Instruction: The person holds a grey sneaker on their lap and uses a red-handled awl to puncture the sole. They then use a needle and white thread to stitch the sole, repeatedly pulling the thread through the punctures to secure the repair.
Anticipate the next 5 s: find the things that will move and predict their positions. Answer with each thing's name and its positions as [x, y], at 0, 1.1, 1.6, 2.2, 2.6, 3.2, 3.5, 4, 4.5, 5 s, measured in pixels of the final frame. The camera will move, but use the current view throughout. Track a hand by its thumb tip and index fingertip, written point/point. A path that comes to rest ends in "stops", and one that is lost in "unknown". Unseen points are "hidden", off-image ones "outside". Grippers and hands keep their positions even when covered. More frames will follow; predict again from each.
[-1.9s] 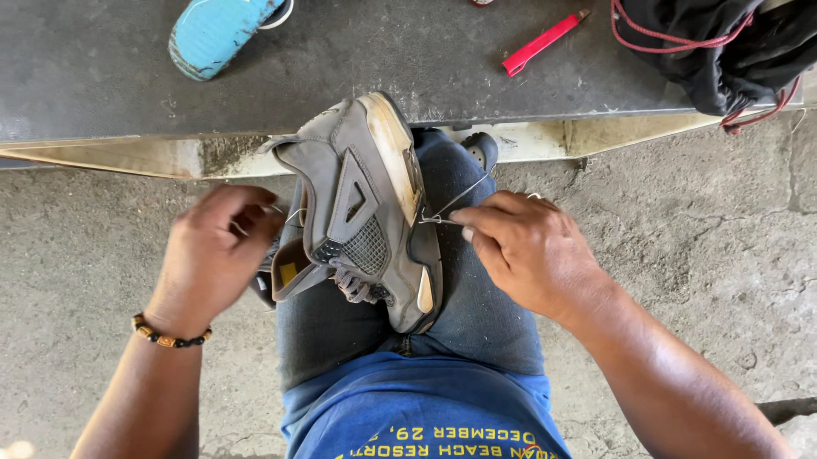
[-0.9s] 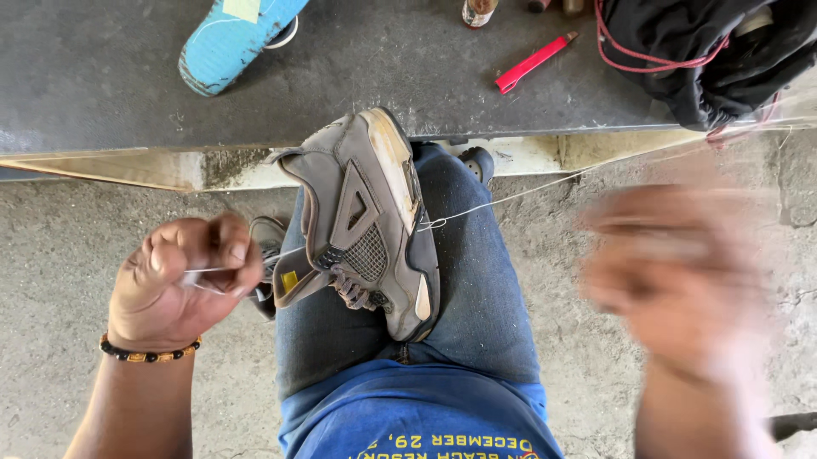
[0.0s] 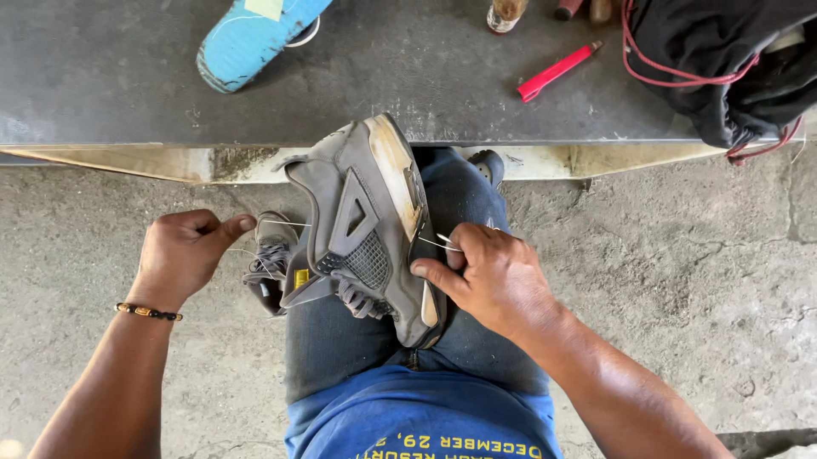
grey sneaker: [368, 229] [384, 227] [395, 223] [378, 218] [389, 223] [432, 238] [442, 233] [446, 239] [408, 240] [395, 234]
stitching awl: [457, 247] [459, 260] [461, 252] [439, 232] [448, 241] [493, 279] [504, 276] [508, 280] [480, 281] [455, 248]
white thread: [437, 244] [472, 230] [472, 230] [472, 230] [472, 230] [472, 230] [505, 229] [510, 235] [496, 231] [443, 226]
left hand: [256, 227]/[202, 260] [384, 284]/[395, 253] [394, 301]/[405, 266] [404, 300]/[413, 258] [394, 277]/[403, 252] [441, 271]/[444, 259] [449, 265]/[447, 249] [454, 267]/[452, 273] [415, 303]/[422, 280] [342, 238]/[345, 238]
right hand: [420, 273]/[465, 267] [474, 279]/[446, 251] [487, 273]/[456, 254] [456, 248]/[446, 249] [462, 255]/[460, 253] [501, 299]/[487, 277] [512, 291]/[493, 274] [521, 296]/[497, 280] [487, 301]/[486, 300] [464, 260]/[465, 256]

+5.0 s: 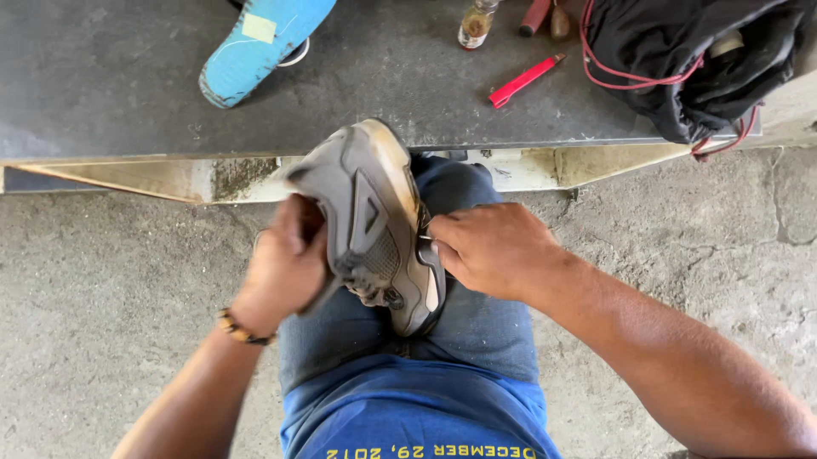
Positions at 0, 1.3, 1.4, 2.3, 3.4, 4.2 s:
stitching awl: [434, 238] [431, 227] [434, 226] [524, 234] [451, 234] [545, 243]
white thread: [426, 223] hidden hidden [468, 236] [443, 249] [477, 231]
left hand: [328, 232]/[331, 233] [361, 227]/[363, 208] [376, 239]/[370, 211] [370, 235]/[358, 231] [335, 239]/[341, 238] [326, 247]/[332, 246]
right hand: [442, 248]/[445, 246] [434, 240]/[447, 243] [439, 244]/[451, 242] [527, 250]/[517, 262] [464, 243]/[454, 234] [552, 261]/[526, 264]

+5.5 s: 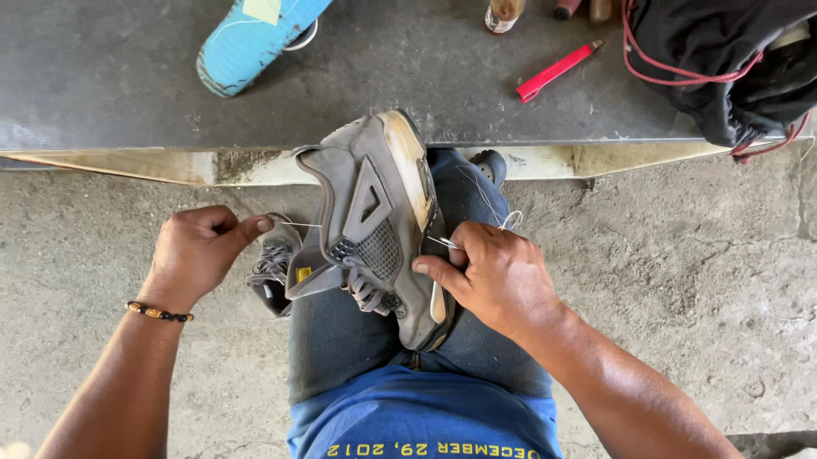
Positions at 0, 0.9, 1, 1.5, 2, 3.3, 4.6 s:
grey sneaker: [377, 227] [385, 226] [385, 224] [393, 224] [378, 219] [398, 228] [399, 226]
stitching awl: [454, 246] [460, 262] [460, 262] [458, 253] [436, 237] [449, 234] [455, 240]
white thread: [440, 241] [464, 231] [464, 231] [464, 231] [464, 231] [326, 207] [470, 204]
left hand: [266, 227]/[238, 252] [375, 261]/[390, 246] [373, 260]/[389, 245] [395, 269]/[409, 247] [391, 263]/[403, 239] [294, 210]/[318, 211] [398, 243]/[404, 229]
right hand: [423, 268]/[464, 264] [476, 283]/[451, 251] [478, 283]/[451, 253] [485, 277]/[460, 265] [455, 256]/[453, 259] [450, 252]/[467, 246] [458, 258]/[471, 253]

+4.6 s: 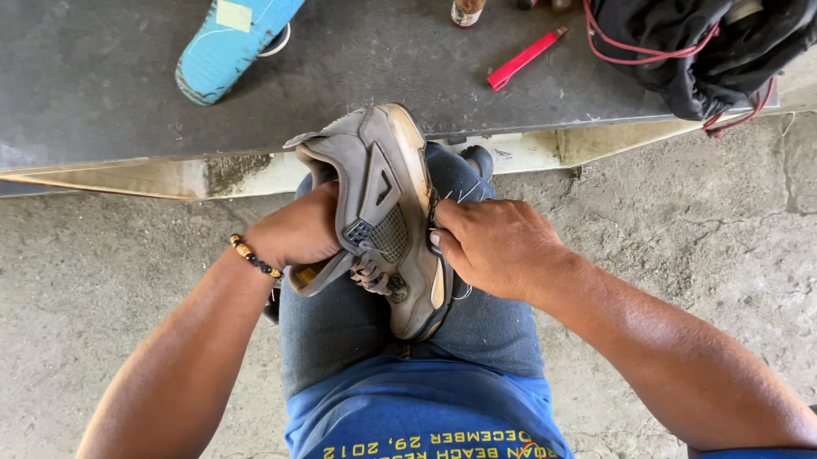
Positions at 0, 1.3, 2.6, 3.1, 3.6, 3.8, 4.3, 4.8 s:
stitching awl: [438, 229] [448, 238] [656, 264] [447, 212] [450, 232] [441, 237] [547, 254] [448, 251]
white thread: [457, 199] [447, 210] [489, 204] [433, 215] [430, 228] [427, 234] [464, 217] [457, 223]
left hand: [383, 236]/[389, 223] [245, 192]/[213, 231] [340, 240]/[346, 231] [260, 256]/[265, 261] [307, 231]/[282, 238] [266, 215]/[233, 246] [361, 230]/[366, 205] [378, 256]/[390, 236]
right hand: [442, 246]/[455, 241] [464, 257]/[449, 261] [670, 250]/[637, 239] [448, 228]/[451, 222] [416, 258]/[459, 247] [415, 257]/[455, 253] [536, 236]/[520, 227] [467, 270]/[438, 245]

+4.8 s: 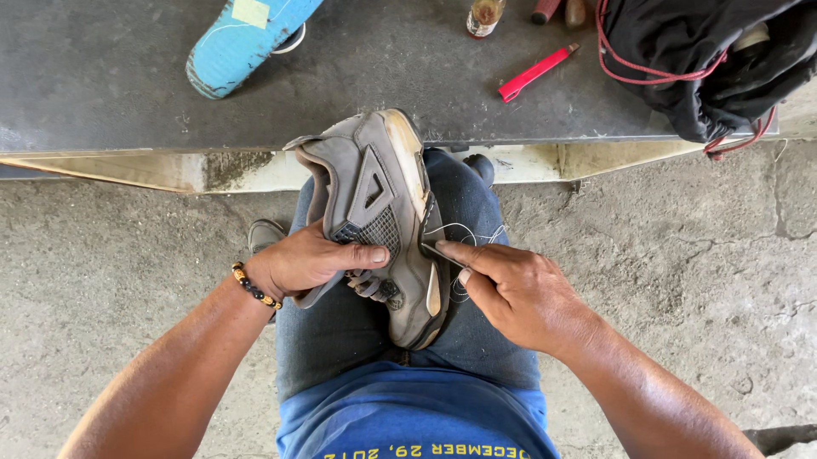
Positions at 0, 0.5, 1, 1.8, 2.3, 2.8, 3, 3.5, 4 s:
stitching awl: [452, 259] [449, 253] [437, 236] [438, 238] [440, 224] [448, 236] [449, 239] [470, 236] [525, 248]
white thread: [462, 232] [462, 232] [462, 232] [462, 232] [295, 200] [455, 293] [455, 293] [458, 238] [472, 251]
left hand: [381, 261]/[394, 241] [386, 265]/[398, 243] [406, 272]/[414, 256] [406, 243]/[396, 220] [257, 203]/[271, 205] [398, 235]/[400, 223] [397, 246]/[395, 232] [407, 243]/[399, 231] [362, 232]/[348, 226]
right hand: [470, 279]/[442, 252] [475, 271]/[443, 251] [463, 256]/[456, 258] [446, 254]/[447, 254] [446, 254]/[454, 244] [450, 255]/[459, 247] [442, 251]/[461, 248] [454, 248]/[500, 252] [521, 256]/[515, 284]

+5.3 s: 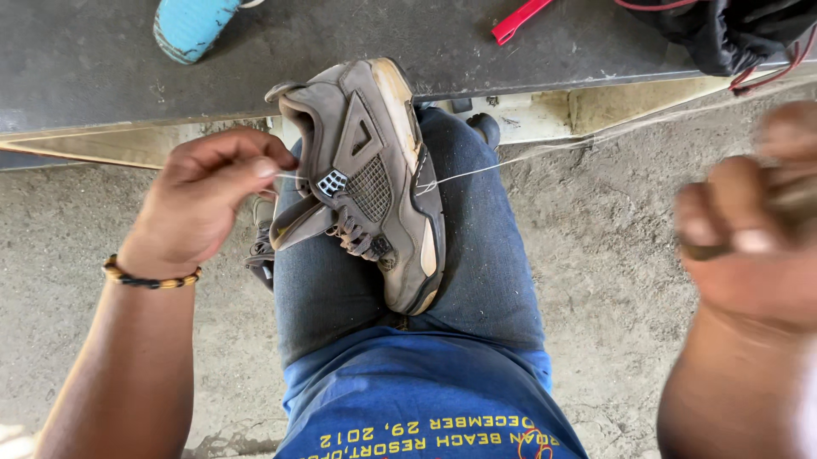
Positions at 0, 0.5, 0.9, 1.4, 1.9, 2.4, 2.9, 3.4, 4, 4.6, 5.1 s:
stitching awl: hidden [459, 180] [467, 199] [453, 199] [535, 232] [452, 220] [448, 212] [435, 208] [432, 217] [429, 205] [431, 186]
white thread: [485, 168] [433, 194] [436, 189] [427, 200] [461, 161] [461, 161] [461, 161] [461, 161] [461, 161] [461, 161] [280, 193]
left hand: [273, 176]/[271, 186] [306, 210]/[315, 192] [317, 194]/[303, 195] [255, 182]/[233, 199] [370, 191]/[384, 164] [374, 204]/[393, 183] [384, 223]/[404, 201] [393, 246]/[418, 198] [399, 247]/[411, 213] [385, 207]/[380, 190] [285, 165]/[275, 166]

